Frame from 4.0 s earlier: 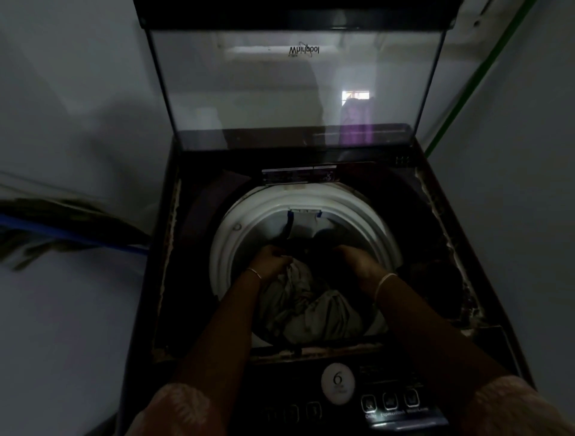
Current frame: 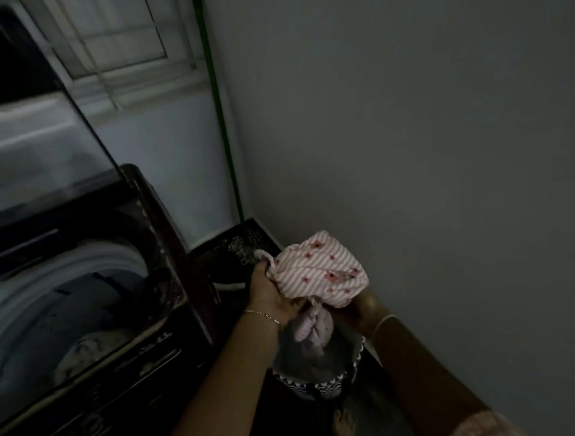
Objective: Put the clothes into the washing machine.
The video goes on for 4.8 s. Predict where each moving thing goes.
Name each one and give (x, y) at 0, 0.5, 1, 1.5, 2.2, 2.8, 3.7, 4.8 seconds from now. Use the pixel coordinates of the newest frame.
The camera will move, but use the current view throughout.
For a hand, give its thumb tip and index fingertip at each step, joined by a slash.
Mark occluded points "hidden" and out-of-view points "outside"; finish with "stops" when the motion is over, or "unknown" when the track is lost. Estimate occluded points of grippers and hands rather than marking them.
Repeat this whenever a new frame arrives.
pink striped garment: (319, 274) (304, 232) (311, 197) (295, 192) (301, 166) (232, 208) (4, 295) (50, 326)
left hand: (269, 254)/(297, 253) (289, 209)/(324, 225) (273, 165)/(311, 172) (262, 168)/(294, 178) (234, 157)/(271, 160) (193, 191)/(224, 200) outside (25, 326)/(34, 325)
right hand: (337, 284)/(323, 282) (315, 218)/(297, 232) (313, 285)/(311, 230) (356, 153)/(298, 162) (346, 197)/(311, 200) (277, 172)/(224, 175) outside (54, 309)/(46, 318)

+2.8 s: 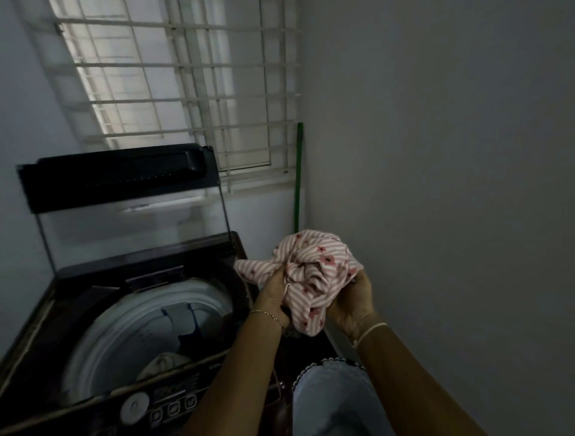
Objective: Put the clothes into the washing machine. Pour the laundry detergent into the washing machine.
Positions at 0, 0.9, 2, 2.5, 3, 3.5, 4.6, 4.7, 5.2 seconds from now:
pink striped garment: (310, 274) (170, 302) (166, 341) (154, 354) stops
left hand: (290, 259)/(303, 268) (130, 288)/(138, 296) (145, 329)/(147, 330) (67, 340)/(71, 337) outside outside outside outside outside
right hand: (343, 258)/(313, 253) (170, 270)/(142, 284) (163, 322)/(155, 327) (115, 314)/(101, 320) outside outside outside outside outside

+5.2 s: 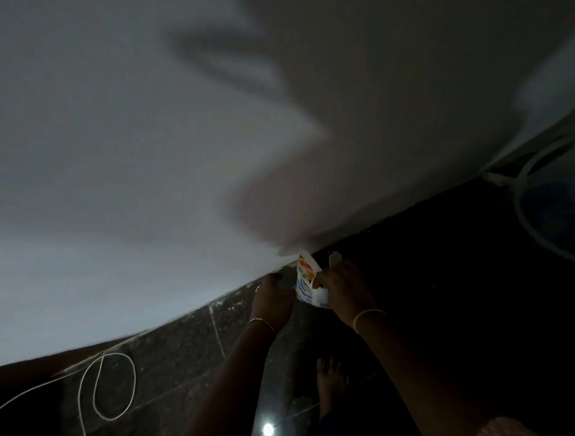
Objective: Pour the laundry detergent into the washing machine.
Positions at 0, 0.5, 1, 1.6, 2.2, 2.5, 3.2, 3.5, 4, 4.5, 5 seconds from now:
colorful detergent packet: (311, 281) (356, 355) hidden hidden hidden hidden hidden hidden hidden hidden hidden
left hand: (298, 290)/(281, 275) (331, 400)/(342, 395) unknown
right hand: (316, 293)/(312, 280) (403, 408)/(376, 416) unknown

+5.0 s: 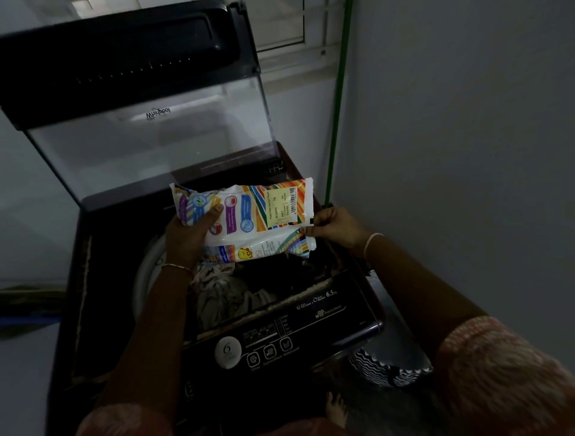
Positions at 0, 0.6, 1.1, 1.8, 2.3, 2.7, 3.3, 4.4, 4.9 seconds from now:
colorful detergent packet: (247, 221) (251, 218) (253, 215) (254, 214) (251, 211) (243, 214) (234, 215) outside outside
left hand: (220, 209)/(213, 205) (224, 205)/(215, 201) (225, 201)/(213, 196) (228, 198)/(217, 193) (224, 196)/(214, 192) (212, 209)/(207, 209) (208, 226)/(235, 226) outside outside
right hand: (305, 233)/(306, 233) (306, 232)/(304, 225) (306, 231)/(305, 225) (305, 232)/(302, 224) (303, 223)/(303, 218) (294, 218)/(295, 216) (245, 166)/(252, 172) outside outside

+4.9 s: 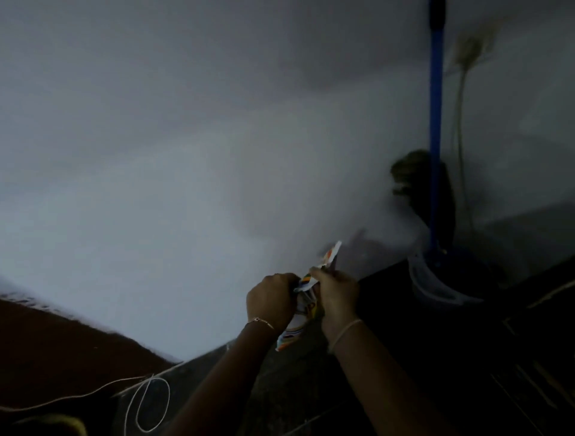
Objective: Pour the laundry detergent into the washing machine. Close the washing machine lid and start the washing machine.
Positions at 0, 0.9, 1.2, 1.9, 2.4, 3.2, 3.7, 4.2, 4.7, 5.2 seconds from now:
colorful detergent packet: (306, 298) (330, 327) (326, 320) (314, 303) (307, 293) stops
left hand: (295, 286)/(302, 276) (306, 303)/(310, 293) unknown
right hand: (309, 271)/(310, 272) (317, 297)/(321, 299) unknown

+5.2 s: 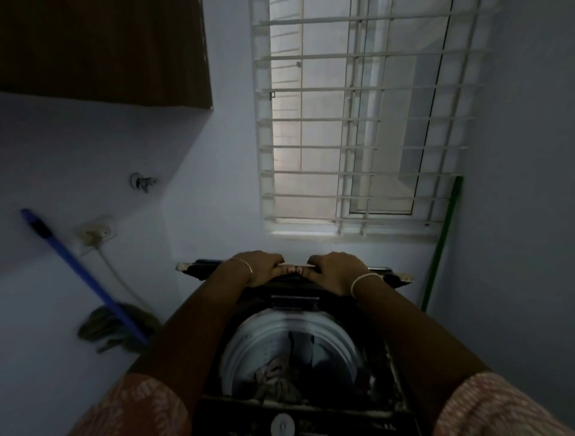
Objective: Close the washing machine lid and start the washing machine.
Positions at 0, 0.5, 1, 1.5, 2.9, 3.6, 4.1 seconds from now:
washing machine lid: (295, 272) (293, 327) (296, 347) (297, 350) (251, 288) stops
left hand: (293, 268)/(281, 269) (289, 381)/(270, 346) (286, 363)/(269, 363) (281, 362)/(269, 367) (109, 254)/(102, 231) (114, 253)/(110, 235) (140, 251)/(124, 233)
right hand: (299, 269)/(312, 268) (298, 331)/(309, 339) (303, 359)/(310, 366) (306, 358)/(314, 368) (127, 256)/(124, 240) (133, 255)/(131, 239) (147, 253)/(147, 235)

